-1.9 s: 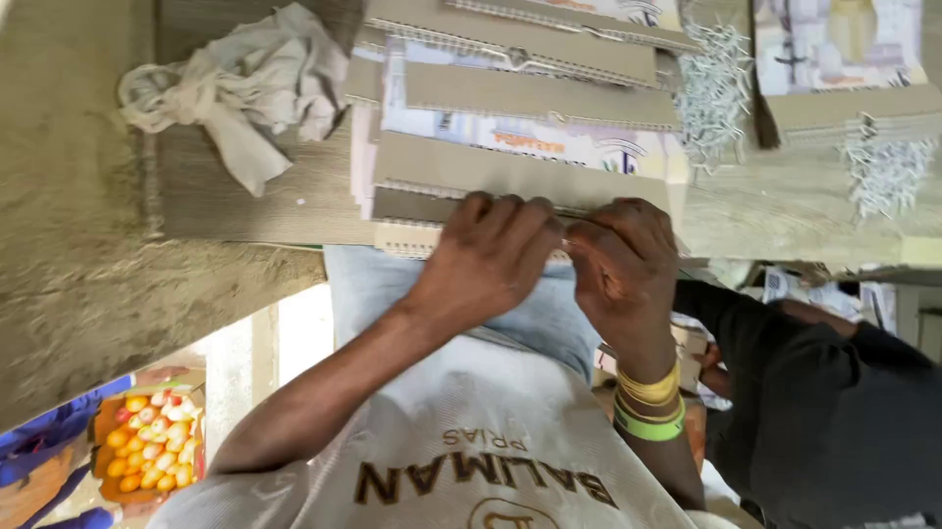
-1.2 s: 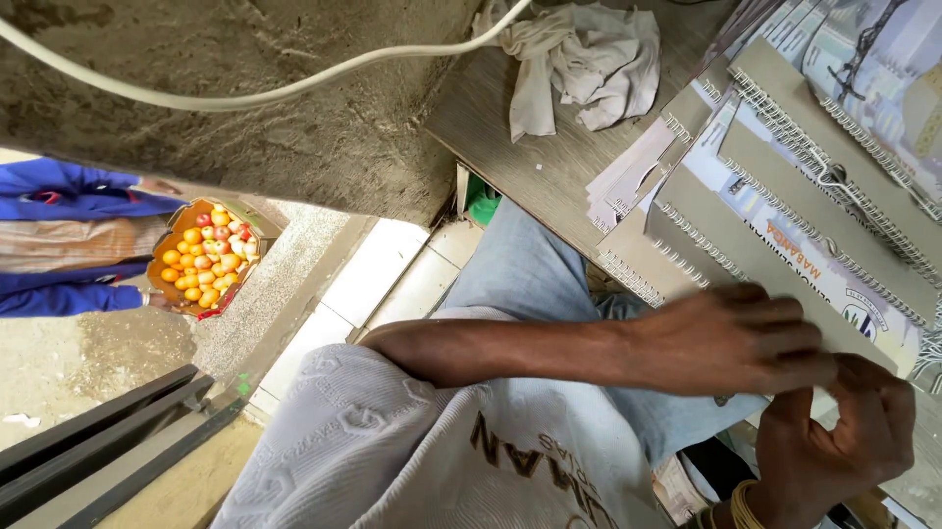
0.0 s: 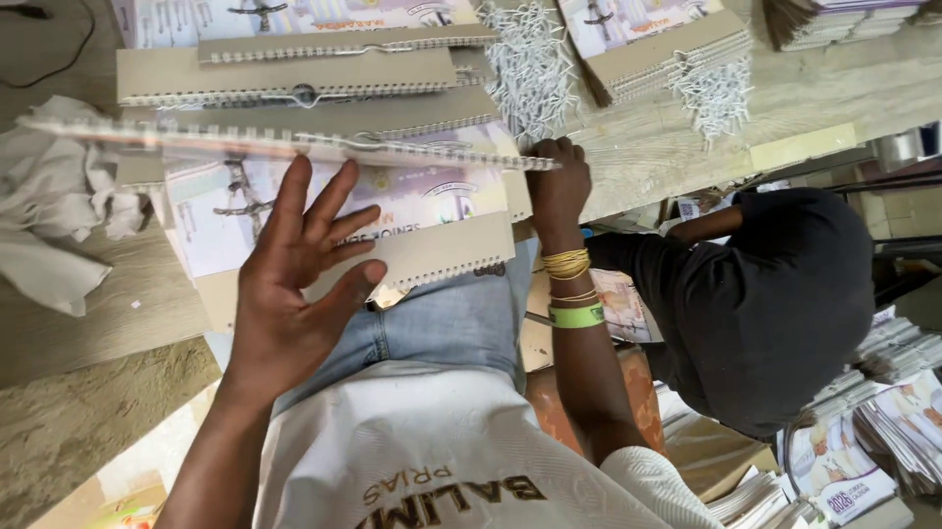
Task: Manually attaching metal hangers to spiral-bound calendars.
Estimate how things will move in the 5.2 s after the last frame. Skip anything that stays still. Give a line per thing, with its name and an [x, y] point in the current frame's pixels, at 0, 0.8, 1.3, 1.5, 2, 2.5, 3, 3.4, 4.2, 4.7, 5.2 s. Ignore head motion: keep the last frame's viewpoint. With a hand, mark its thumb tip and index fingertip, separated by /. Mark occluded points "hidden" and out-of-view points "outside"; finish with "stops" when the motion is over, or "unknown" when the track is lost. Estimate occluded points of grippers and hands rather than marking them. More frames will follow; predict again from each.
bunch of spiral-bound calendars: [316, 151] [350, 215] [342, 226] [336, 226] [328, 212] [323, 219] [323, 217] [319, 219] [310, 222] [320, 218] [333, 222]
white wire hanger: [361, 144] [338, 235] stops
white wire hanger: hidden [400, 256] [384, 279] [377, 285] [357, 270] [376, 287] [371, 275] [374, 274] [390, 272] [358, 284] [354, 234]
left hand: [377, 268]/[300, 159] [349, 306]/[348, 275] [316, 289]/[331, 277] [312, 291]/[330, 278] [288, 279]/[297, 300] [342, 290]/[355, 289] [329, 286]/[351, 282] [328, 278]/[345, 280] [356, 285]/[360, 283] [292, 293]/[323, 282] [324, 242]/[313, 281]
right hand: [538, 166]/[534, 151] [439, 246]/[418, 252] [415, 267]/[410, 282] [409, 271]/[406, 285] [381, 255]/[384, 269] [390, 268]/[390, 263] [388, 261]/[382, 269] [380, 262]/[381, 270] [386, 263]/[389, 264] [376, 265]/[384, 264] [594, 161]/[588, 147]

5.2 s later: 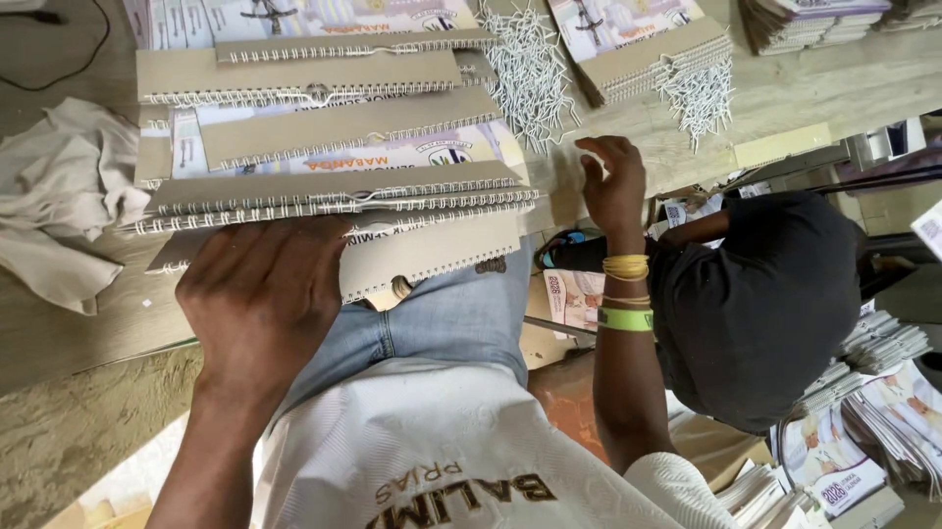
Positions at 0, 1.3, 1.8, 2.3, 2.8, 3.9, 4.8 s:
bunch of spiral-bound calendars: [346, 198] [355, 208] [352, 214] [339, 206] [347, 205] [342, 187] [370, 222]
white wire hanger: hidden [419, 252] [411, 264] [370, 266] [411, 263] [429, 239] [376, 257]
left hand: [338, 217]/[327, 258] [345, 288]/[353, 281] [337, 274]/[347, 280] [321, 273]/[325, 272] [397, 264]/[396, 276] [379, 232]/[391, 249] [450, 296]/[431, 252]
right hand: [589, 150]/[583, 137] [445, 239]/[453, 249] [432, 258]/[434, 267] [396, 260]/[394, 269] [410, 252]/[414, 255] [420, 235]/[415, 226] [560, 118]/[580, 132]

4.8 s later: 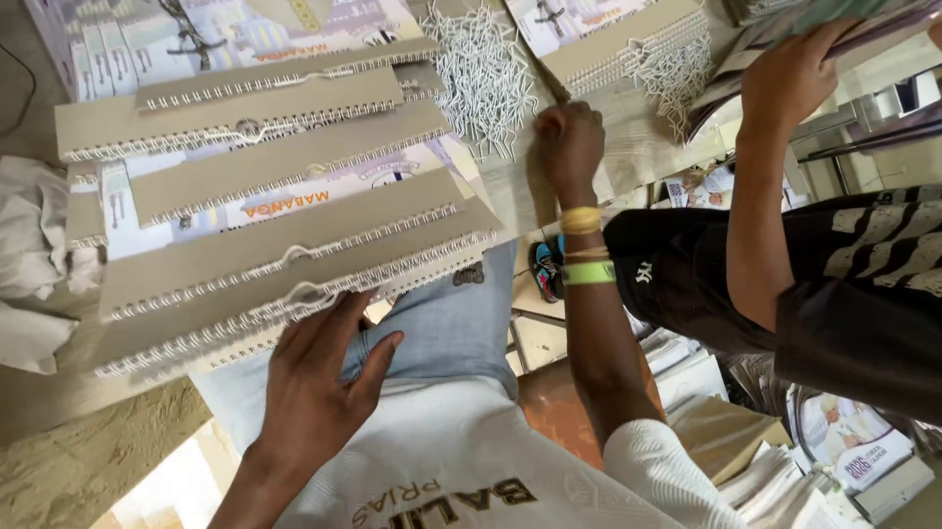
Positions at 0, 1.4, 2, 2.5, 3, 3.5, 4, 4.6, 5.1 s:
bunch of spiral-bound calendars: [302, 272] [268, 250] [265, 226] [292, 260] [281, 265] [274, 266] [270, 268] [263, 258] [258, 254]
white wire hanger: [313, 306] [288, 258] [266, 231] [283, 325] stops
white wire hanger: hidden hidden [403, 241] [374, 291] [351, 311] [351, 310] [326, 313] [336, 302] [341, 295]
left hand: [396, 339]/[372, 296] [373, 300]/[356, 251] [320, 283]/[312, 249] [295, 342]/[315, 324] [285, 328]/[300, 325] [277, 326]/[291, 327] [258, 330]/[274, 323] [322, 323]/[324, 328] [279, 306]/[305, 300]
right hand: [522, 126]/[543, 139] [579, 91]/[568, 103] [449, 236]/[419, 235] [407, 283]/[394, 291] [385, 301]/[373, 309] [388, 307]/[376, 315] [353, 306]/[338, 316] [341, 294]/[335, 300] [334, 289]/[344, 289]

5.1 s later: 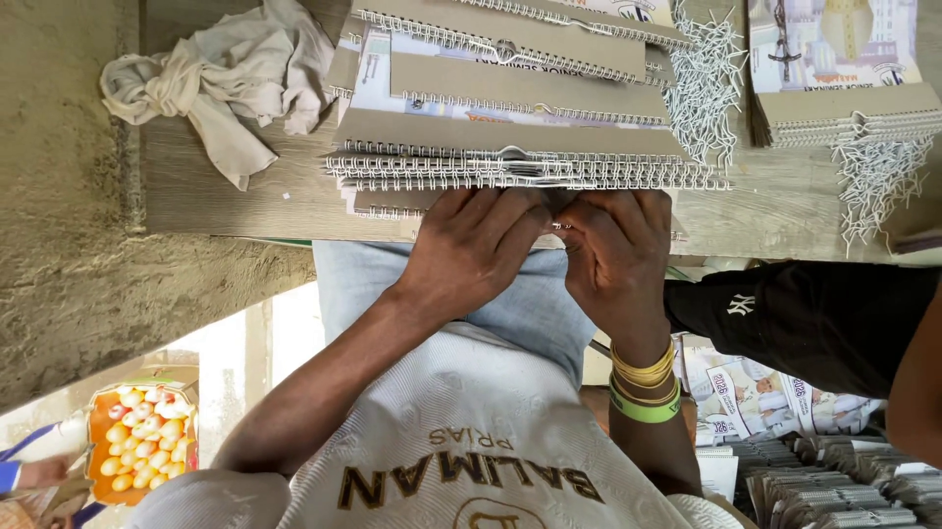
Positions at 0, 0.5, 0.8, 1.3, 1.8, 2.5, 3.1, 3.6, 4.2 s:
bunch of spiral-bound calendars: [518, 159] [510, 160] [495, 174] [483, 175] [525, 121] [530, 103] [533, 92] [535, 143] [512, 166]
white wire hanger: [559, 226] [553, 225] [549, 224] [544, 223] [550, 191] [562, 130] [560, 115] [550, 169] [515, 201]
white wire hanger: hidden hidden hidden hidden hidden hidden [805, 145] [588, 184] [588, 213]
left hand: [532, 210]/[536, 217] [546, 224]/[548, 226] [492, 218]/[500, 238] [518, 300]/[528, 292] [514, 227]/[599, 186] [551, 161]/[590, 149] [493, 168]/[573, 141] [527, 237]/[558, 202] [500, 217]/[516, 217]
right hand: [559, 218]/[562, 223] [547, 235]/[551, 239] [545, 218]/[543, 231] [565, 226]/[554, 214] [811, 195]/[793, 179] [745, 175]/[738, 169] [769, 177]/[804, 156] [624, 197]/[612, 194] [614, 214]/[608, 221]

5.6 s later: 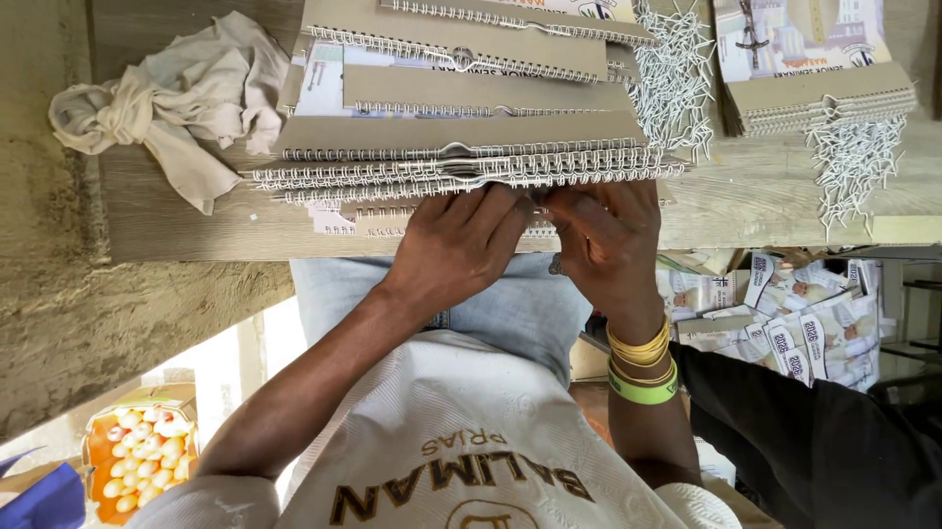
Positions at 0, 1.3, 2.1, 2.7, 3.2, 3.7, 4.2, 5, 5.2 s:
bunch of spiral-bound calendars: [464, 157] [447, 184] [457, 206] [470, 218] [461, 216] [473, 218] [477, 190] [483, 194] [478, 188]
small stack of spiral-bound calendars: [468, 29] [468, 29] [468, 29] [468, 29] [468, 29] [468, 29] [468, 29] outside outside
spiral-bound calendar: [486, 91] [486, 91] [495, 77] [474, 142] [463, 123] [480, 163] [478, 165] [483, 175] [480, 168]
left hand: [512, 200]/[509, 215] [519, 293]/[531, 297] [411, 83]/[421, 93] [429, 228]/[443, 230] [398, 177]/[412, 188] [427, 212]/[432, 218] [456, 314]/[425, 247] [422, 61]/[445, 28] [422, 40]/[442, 43]
right hand: [551, 203]/[548, 215] [603, 242]/[542, 270] [523, 235]/[542, 215] [527, 230]/[543, 210] [533, 220]/[552, 197] [558, 244]/[565, 233] [533, 219]/[532, 214] [517, 236]/[532, 224] [515, 236]/[525, 225]

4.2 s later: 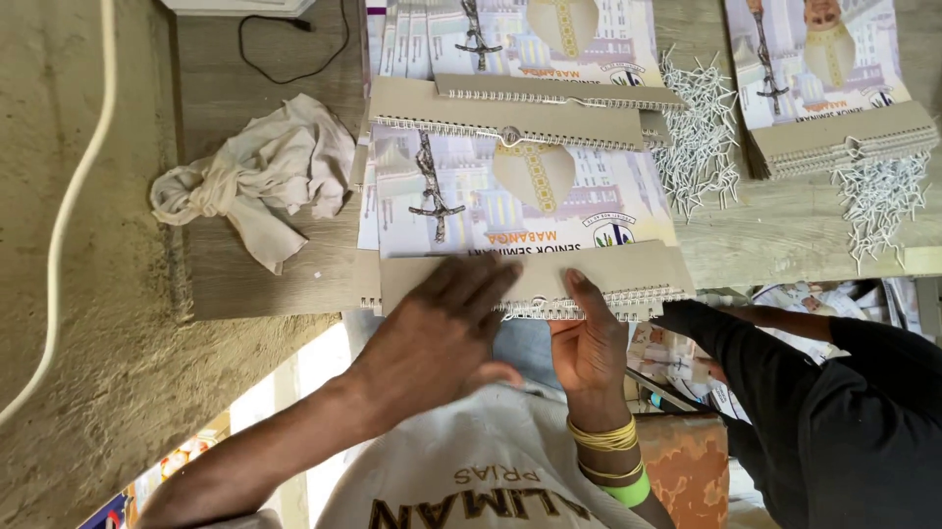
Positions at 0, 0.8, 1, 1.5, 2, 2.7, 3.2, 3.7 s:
bunch of spiral-bound calendars: [527, 250] [525, 246] [520, 239] [520, 241] [553, 200] [652, 200] [639, 71] outside
small stack of spiral-bound calendars: [515, 66] [535, 64] [537, 51] [534, 50] [545, 163] [620, 177] [616, 44] outside
left hand: [518, 371]/[485, 308] [472, 136]/[493, 106] [472, 118]/[489, 117] [478, 97]/[525, 63] [571, 302]/[576, 304] [576, 335]/[583, 295] outside outside
right hand: [577, 271]/[574, 265] [560, 285]/[572, 272] [557, 283]/[565, 272] [560, 286]/[569, 275] [621, 304]/[633, 284] [708, 300]/[728, 249] unknown

